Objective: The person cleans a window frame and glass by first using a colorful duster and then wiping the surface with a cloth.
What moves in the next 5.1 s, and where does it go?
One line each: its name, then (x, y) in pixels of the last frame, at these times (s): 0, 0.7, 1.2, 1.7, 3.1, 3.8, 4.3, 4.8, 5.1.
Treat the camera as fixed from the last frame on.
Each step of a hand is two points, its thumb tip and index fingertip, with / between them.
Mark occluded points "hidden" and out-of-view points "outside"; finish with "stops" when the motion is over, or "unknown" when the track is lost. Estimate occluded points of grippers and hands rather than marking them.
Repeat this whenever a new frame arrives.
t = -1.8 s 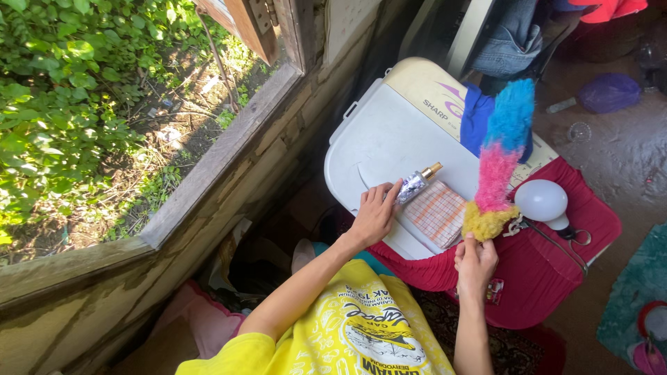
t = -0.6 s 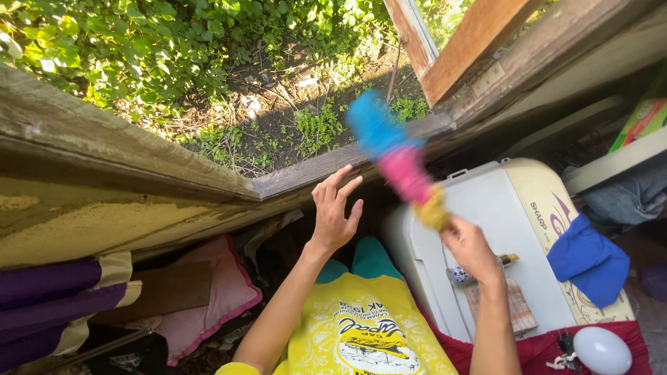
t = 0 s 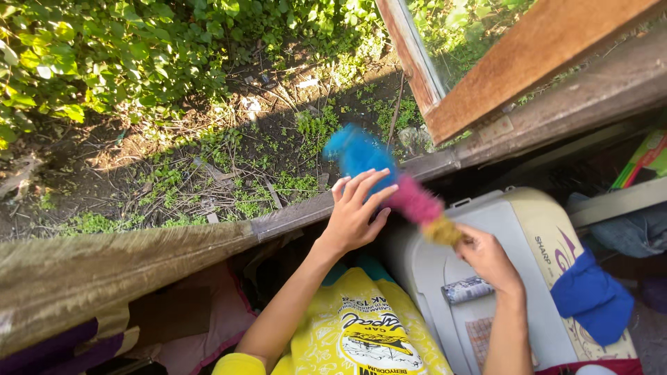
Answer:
blue, pink and yellow duster: (401, 192) (375, 195) (404, 187) (386, 205) (403, 191) (357, 217) (445, 181) (360, 203) (319, 220)
left hand: (387, 210)/(395, 187) (383, 197)/(384, 174) (387, 208)/(388, 179) (373, 243)/(373, 216) (381, 246)/(380, 217) (358, 228)/(356, 198) (453, 215)/(464, 181) (374, 213)/(370, 200) (325, 217)/(318, 216)
right hand: (456, 245)/(448, 228) (437, 222)/(423, 212) (459, 231)/(467, 232) (446, 245)/(448, 243) (456, 248)/(458, 260) (412, 248)/(414, 256) (481, 237)/(479, 241) (418, 226)/(419, 231) (372, 227)/(383, 233)

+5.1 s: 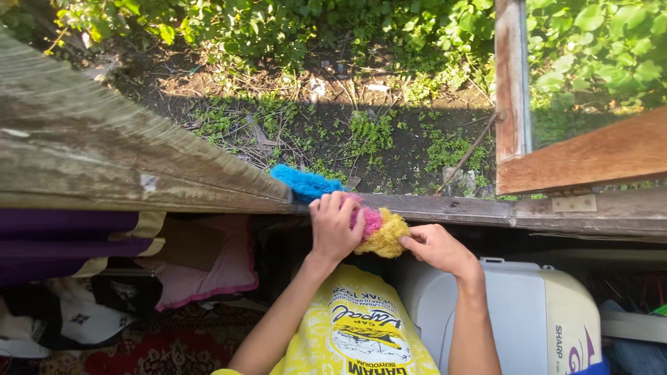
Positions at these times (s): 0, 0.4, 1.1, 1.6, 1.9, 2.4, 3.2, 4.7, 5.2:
blue, pink and yellow duster: (354, 213) (439, 222) (431, 230) (380, 203) (374, 230) (414, 233) (481, 233) (458, 214) (490, 231)
left hand: (362, 212)/(356, 208) (450, 230)/(449, 222) (451, 227)/(446, 225) (372, 222)/(367, 188) (380, 226)/(371, 189) (413, 230)/(414, 191) (470, 250)/(487, 217) (442, 234)/(448, 203) (472, 249)/(487, 218)
right hand: (399, 240)/(407, 250) (473, 268)/(479, 282) (473, 274)/(475, 281) (431, 243)/(434, 256) (429, 254)/(426, 256) (459, 266)/(461, 277) (506, 288)/(504, 299) (509, 269)/(502, 266) (526, 287)/(518, 283)

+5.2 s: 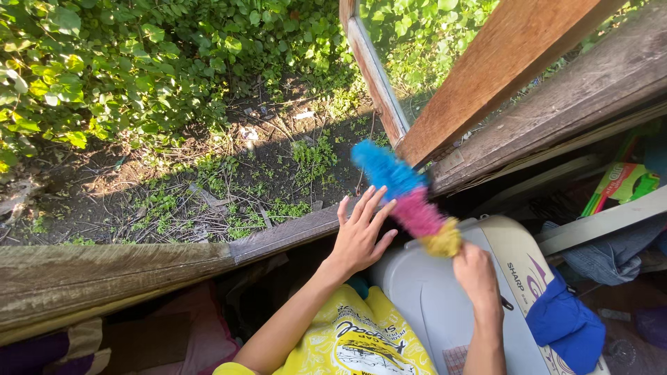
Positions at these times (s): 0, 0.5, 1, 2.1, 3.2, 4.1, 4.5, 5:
blue, pink and yellow duster: (413, 208) (340, 229) (318, 242) (398, 95) (465, 109) (403, 46) (447, 62) (404, 74)
left hand: (393, 232)/(393, 201) (342, 230)/(333, 204) (310, 238)/(295, 215) (360, 76)/(353, 45) (341, 28)/outside (346, 32)/outside (333, 34)/(328, 3) (336, 45)/(330, 14)
right hand: (458, 245)/(453, 244) (398, 238)/(391, 232) (379, 229)/(374, 231) (402, 177)/(393, 183) (389, 133)/(388, 151) (395, 131)/(389, 148) (388, 116)/(385, 139) (387, 137)/(383, 158)

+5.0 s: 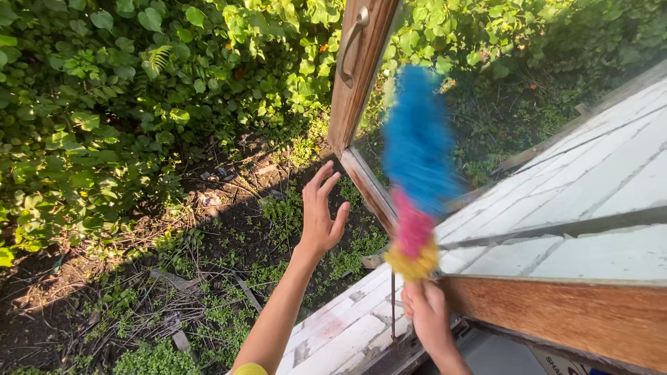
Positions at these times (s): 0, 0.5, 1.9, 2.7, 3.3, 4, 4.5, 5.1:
blue, pink and yellow duster: (415, 203) (464, 246) (376, 206) (430, 232) (387, 208) (365, 201) (419, 211) (474, 241)
left hand: (347, 201)/(336, 172) (377, 213)/(369, 184) (363, 213)/(351, 181) (401, 248)/(389, 212) (384, 225)/(372, 190) (356, 217)/(375, 193) (417, 238)/(422, 221) (364, 213)/(367, 191)
right hand: (414, 278)/(415, 301) (435, 311)/(434, 332) (412, 291)/(406, 299) (444, 320)/(434, 328) (417, 297)/(410, 311) (408, 287)/(392, 284) (429, 295)/(421, 301) (438, 299)/(429, 317)

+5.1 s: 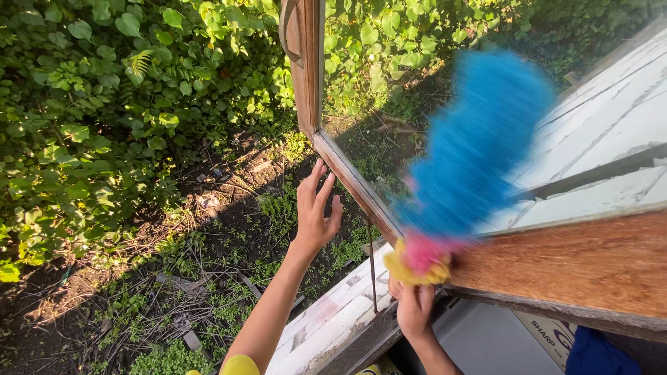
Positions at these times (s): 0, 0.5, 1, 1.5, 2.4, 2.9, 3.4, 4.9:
blue, pink and yellow duster: (443, 214) (367, 177) (354, 176) (373, 180) (380, 183) (451, 211) (372, 191) (443, 288)
left hand: (335, 195)/(332, 173) (322, 195)/(312, 171) (313, 195)/(304, 170) (329, 196)/(321, 172) (316, 198)/(304, 174) (318, 193)/(308, 169) (333, 194)/(325, 169) (399, 265)/(396, 246)
right hand: (411, 272)/(404, 290) (387, 249)/(384, 267) (385, 248)/(383, 265) (401, 259)/(397, 276) (395, 257)/(391, 275) (409, 273)/(405, 293) (390, 274)/(392, 284) (470, 357)/(460, 358)

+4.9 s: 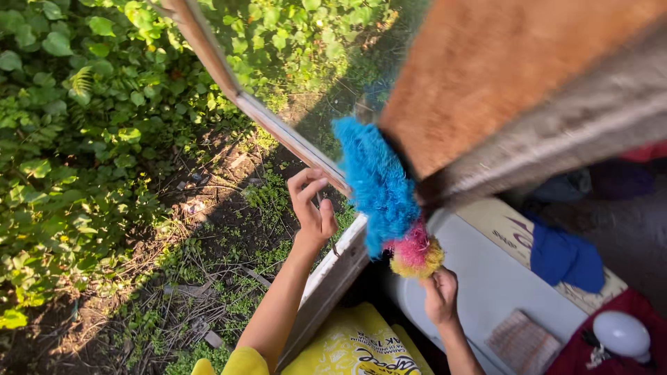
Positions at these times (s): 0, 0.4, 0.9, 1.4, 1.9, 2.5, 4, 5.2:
blue, pink and yellow duster: (398, 219) (448, 250) (479, 283) (485, 293) (486, 298) (486, 298) hidden hidden
folded plaid cloth: (523, 343) (523, 343) (523, 343) (518, 341) (524, 372) outside outside outside
left hand: (327, 198)/(321, 180) (425, 274)/(423, 262) (477, 303)/(475, 289) (485, 315)/(488, 294) outside outside outside outside
right hand: (426, 271)/(419, 275) (516, 306)/(507, 315) (615, 349)/(625, 337) (514, 370)/(536, 336) outside/(528, 372) outside outside outside

